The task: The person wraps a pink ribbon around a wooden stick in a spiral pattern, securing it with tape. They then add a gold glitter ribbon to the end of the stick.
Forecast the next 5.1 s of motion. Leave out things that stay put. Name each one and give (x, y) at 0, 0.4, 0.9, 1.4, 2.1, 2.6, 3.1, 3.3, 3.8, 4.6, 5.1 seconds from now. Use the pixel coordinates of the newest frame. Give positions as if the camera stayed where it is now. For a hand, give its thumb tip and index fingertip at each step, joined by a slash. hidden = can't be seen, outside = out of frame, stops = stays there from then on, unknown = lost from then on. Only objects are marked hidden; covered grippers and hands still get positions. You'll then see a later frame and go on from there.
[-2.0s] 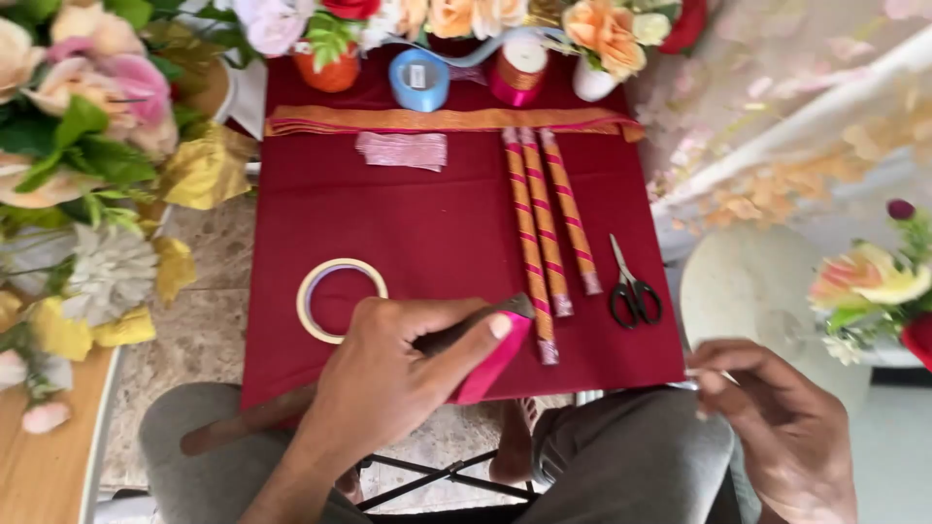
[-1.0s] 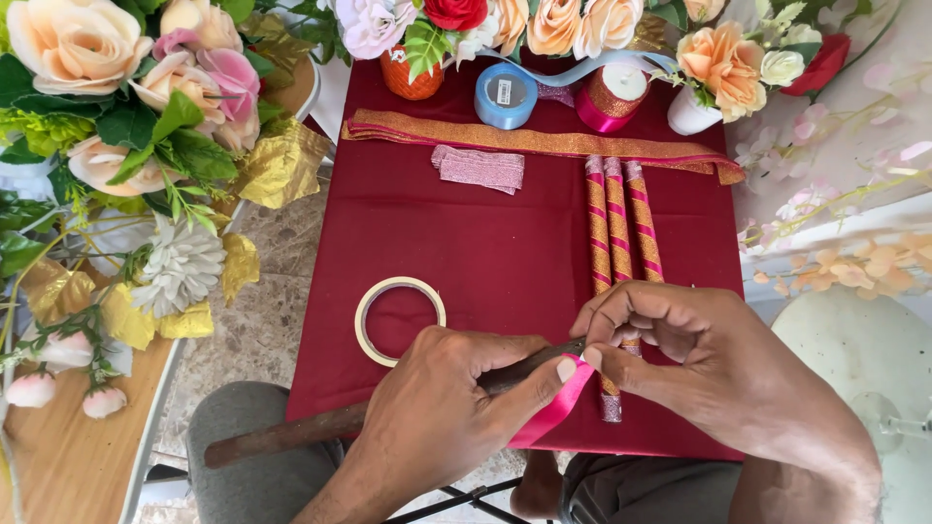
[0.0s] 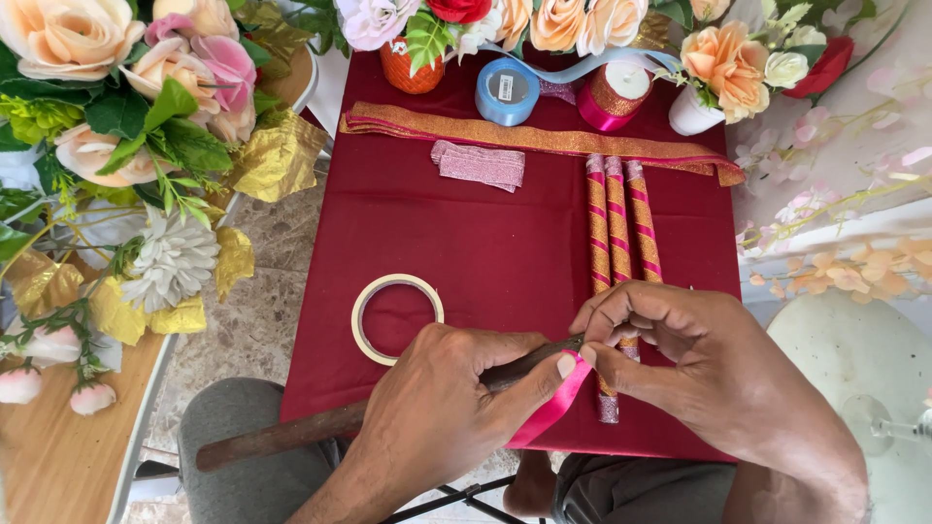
dark wooden stick: (393, 403) (387, 403) (387, 397) (387, 401) (401, 394) (412, 393) (466, 392) (468, 395) (477, 396) (485, 396) (489, 403)
pink satin ribbon: (552, 402) (545, 400) (540, 398) (542, 397) (541, 395) (540, 390) (560, 355) (567, 355) (565, 355) (572, 358) (576, 366)
small piece of tape: (578, 349) (578, 344) (578, 338) (579, 333) (577, 317) hidden hidden hidden hidden hidden hidden
left hand: (565, 357)/(575, 373) (562, 349)/(557, 373) (560, 342)/(541, 351) (565, 351)/(531, 318) (568, 340)/(558, 336) (568, 327)/(559, 349) (531, 284)/(517, 349) (526, 273)/(534, 358) (522, 259)/(516, 357) (526, 265)/(517, 360) (532, 279)/(515, 373)
right hand: (579, 362)/(591, 372) (570, 356)/(589, 358) (577, 331)/(566, 318) (574, 320)/(569, 330) (571, 331)/(558, 329) (560, 303)/(561, 313) (551, 320)/(548, 337) (548, 320)/(554, 344) (543, 312)/(550, 338) (550, 316)/(564, 343) (543, 326)/(534, 329)

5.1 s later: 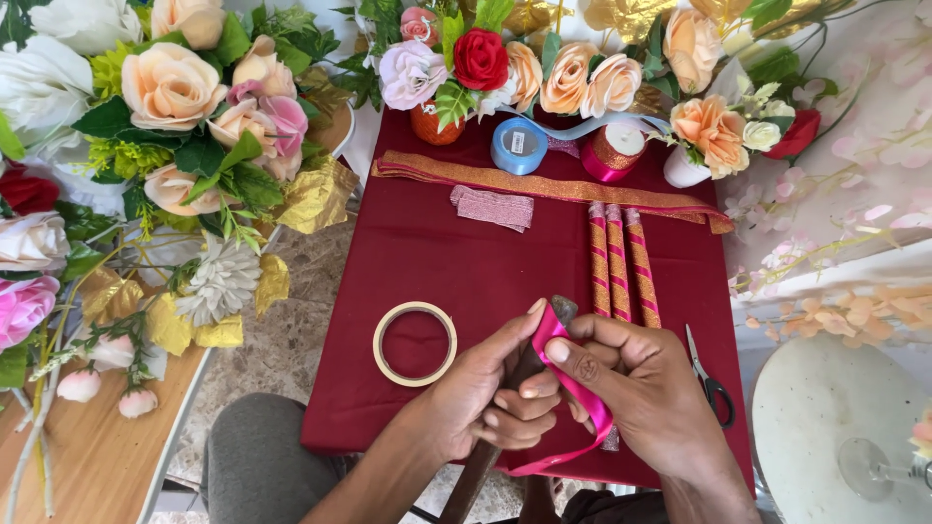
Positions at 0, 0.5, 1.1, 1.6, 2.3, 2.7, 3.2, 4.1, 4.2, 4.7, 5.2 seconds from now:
dark wooden stick: (501, 418) (517, 405) (513, 400) (514, 404) (535, 398) (528, 395) (521, 386) (522, 391) (522, 391) (522, 395) (535, 389)
pink satin ribbon: (580, 387) (594, 380) (579, 369) (577, 376) (601, 375) (591, 372) (577, 357) (575, 362) (575, 362) (573, 367) (591, 364)
small piece of tape: hidden hidden hidden hidden hidden hidden (569, 254) (569, 263) (569, 263) (573, 272) (590, 263)
left hand: (541, 308)/(525, 391) (543, 312)/(540, 387) (526, 289)/(526, 371) (525, 301)/(517, 382) (553, 314)/(563, 410) (551, 310)/(534, 393) (530, 291)/(521, 378) (533, 300)/(513, 389) (532, 300)/(513, 389) (532, 311)/(512, 398) (545, 302)/(556, 387)
right hand: (550, 351)/(542, 355) (568, 342)/(556, 336) (563, 335)/(560, 355) (559, 342)/(568, 368) (577, 335)/(559, 328) (574, 332)/(563, 325) (566, 329)/(561, 353) (563, 335)/(570, 367) (563, 335)/(571, 368) (563, 345)/(573, 375) (575, 332)/(567, 335)

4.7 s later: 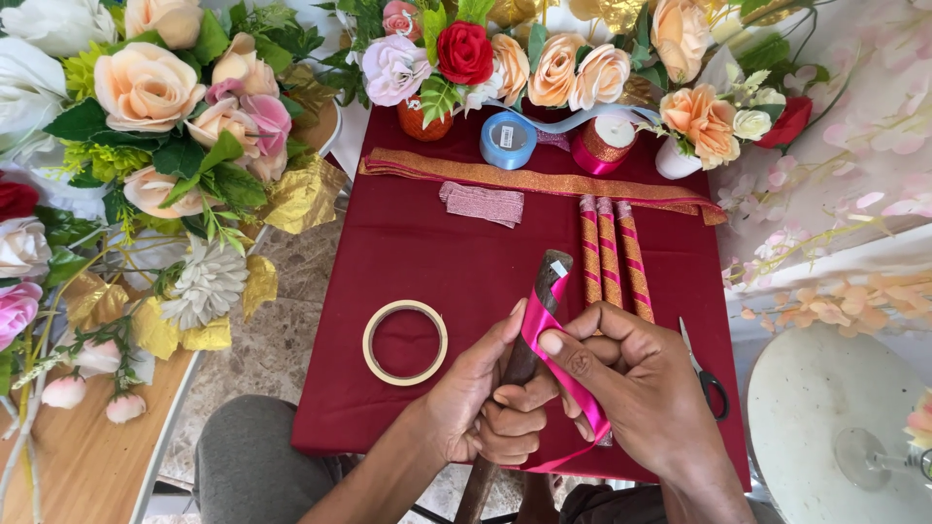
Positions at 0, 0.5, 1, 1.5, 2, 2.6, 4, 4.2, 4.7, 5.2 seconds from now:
dark wooden stick: (510, 393) (523, 387) (508, 380) (505, 378) (507, 380) (513, 384) (505, 369) stops
pink satin ribbon: (561, 364) (579, 361) (565, 352) (560, 351) (559, 351) (561, 352) (552, 334) stops
small piece of tape: (559, 268) (577, 259) (557, 241) (553, 238) (552, 239) hidden hidden hidden hidden hidden
left hand: (519, 308)/(500, 397) (532, 299)/(544, 384) (522, 294)/(512, 374) (519, 287)/(507, 371) (520, 284)/(507, 372) (524, 293)/(509, 384) (517, 283)/(503, 365) stops
right hand: (550, 342)/(561, 372) (562, 328)/(555, 332) (552, 324)/(549, 342) (551, 319)/(550, 346) (550, 322)/(552, 351) (551, 327)/(561, 356) (552, 321)/(550, 342) (554, 319)/(556, 345) (552, 324)/(560, 350) (554, 329)/(561, 358)

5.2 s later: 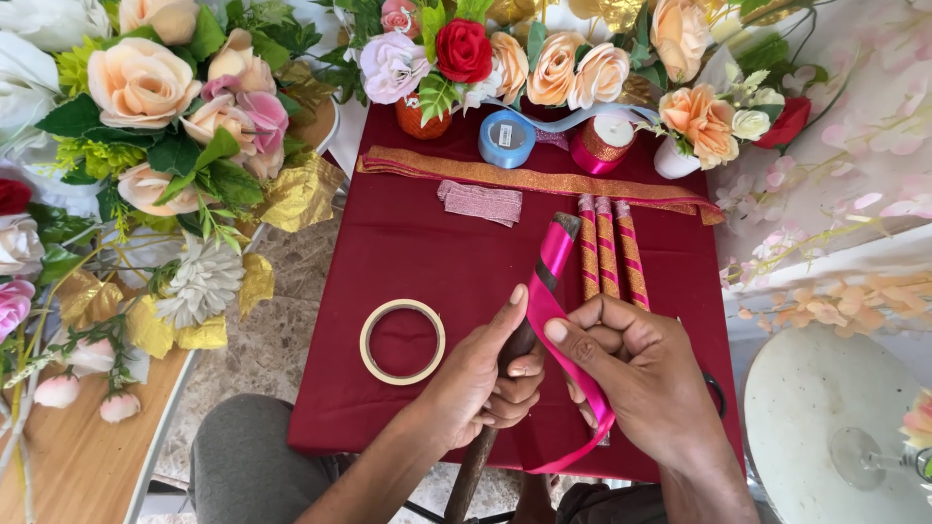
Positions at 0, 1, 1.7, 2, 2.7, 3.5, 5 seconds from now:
pink satin ribbon: (552, 341) (545, 341) (564, 336) (549, 324) (542, 324) stops
left hand: (519, 286)/(507, 368) (521, 299)/(502, 385) (541, 303)/(521, 380) (515, 286)/(502, 364) (515, 280)/(504, 366) (517, 283)/(504, 366) (519, 291)/(498, 381)
right hand: (554, 329)/(560, 358) (546, 335)/(538, 307) (560, 320)/(551, 321) (554, 321)/(554, 342) (546, 322)/(546, 347) (547, 323)/(547, 349) (545, 329)/(554, 347)

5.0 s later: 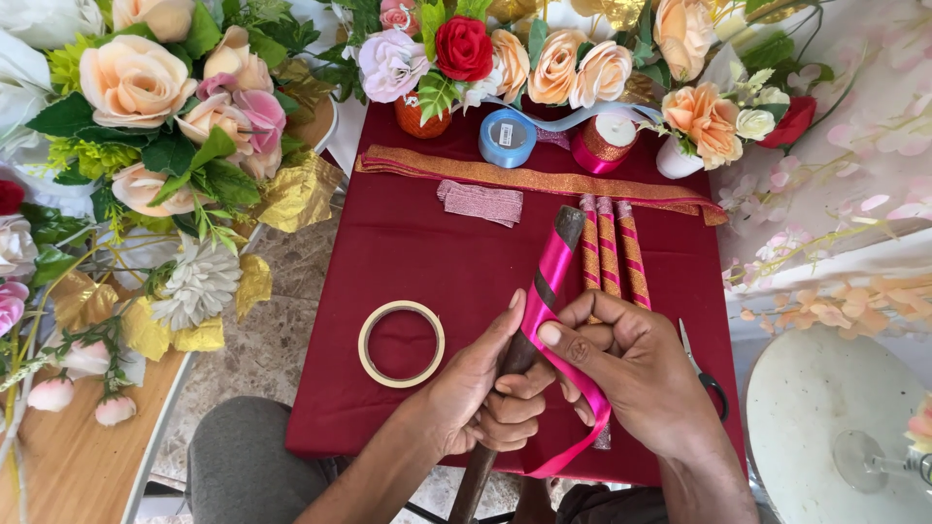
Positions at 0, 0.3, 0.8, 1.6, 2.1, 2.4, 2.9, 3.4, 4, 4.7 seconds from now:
dark wooden stick: (514, 368) (518, 370) (527, 357) (515, 351) (516, 357) (516, 359) (521, 363) (531, 342) (514, 337) (518, 342)
pink satin ribbon: (540, 332) (543, 332) (559, 330) (543, 322) (540, 325) (539, 327) (544, 329) (555, 326) (539, 314) (537, 320)
small piece of tape: hidden hidden hidden (573, 194) (581, 201) (582, 202) (592, 205) (595, 200) (560, 178) (568, 183)
left hand: (519, 293)/(497, 384) (520, 295)/(505, 389) (538, 302)/(521, 381) (516, 285)/(508, 370) (518, 290)/(506, 378) (518, 292)/(505, 380) (526, 296)/(528, 394) (537, 300)/(520, 377) (513, 281)/(504, 364) (517, 290)/(502, 375)
right hand: (546, 332)/(555, 350) (549, 333)/(537, 331) (555, 319)/(548, 323) (550, 321)/(554, 349) (549, 326)/(558, 352) (548, 328)/(557, 353) (552, 328)/(542, 329) (554, 318)/(544, 319) (547, 319)/(550, 345) (545, 326)/(551, 352)

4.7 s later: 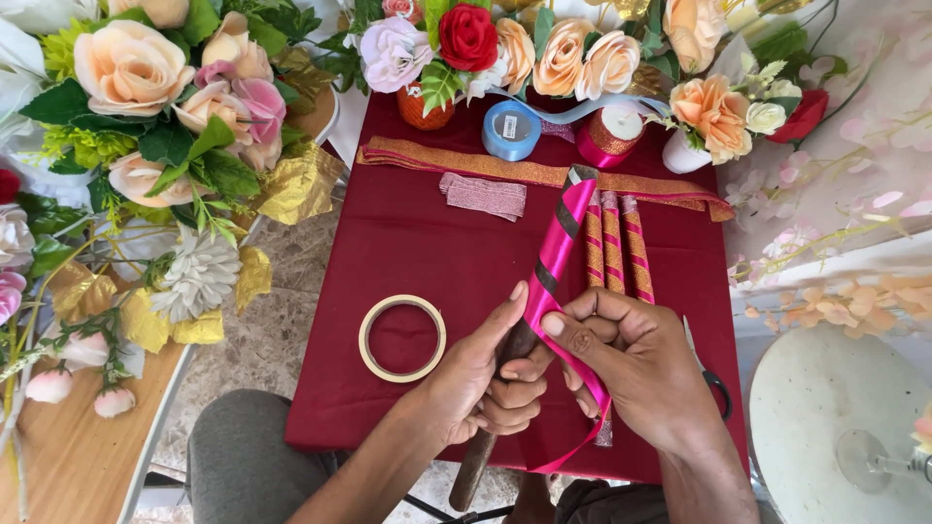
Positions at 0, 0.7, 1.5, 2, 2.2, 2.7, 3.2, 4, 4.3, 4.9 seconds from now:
dark wooden stick: (521, 338) (526, 348) (517, 310) (520, 313) (520, 313) (521, 316) (525, 321) (547, 308) (542, 307) (527, 303)
left hand: (521, 285)/(504, 371) (527, 293)/(517, 385) (511, 274)/(507, 353) (510, 271)/(508, 352) (510, 271)/(508, 352) (510, 270)/(507, 355) (513, 277)/(506, 361) (538, 290)/(542, 372) (536, 292)/(521, 367) (516, 276)/(506, 357)
right hand: (549, 323)/(554, 348) (552, 329)/(537, 329) (549, 315)/(552, 335) (546, 315)/(549, 335) (546, 314)/(549, 336) (545, 313)/(545, 336) (544, 318)/(554, 344) (556, 311)/(545, 311) (551, 311)/(543, 308) (548, 315)/(548, 338)

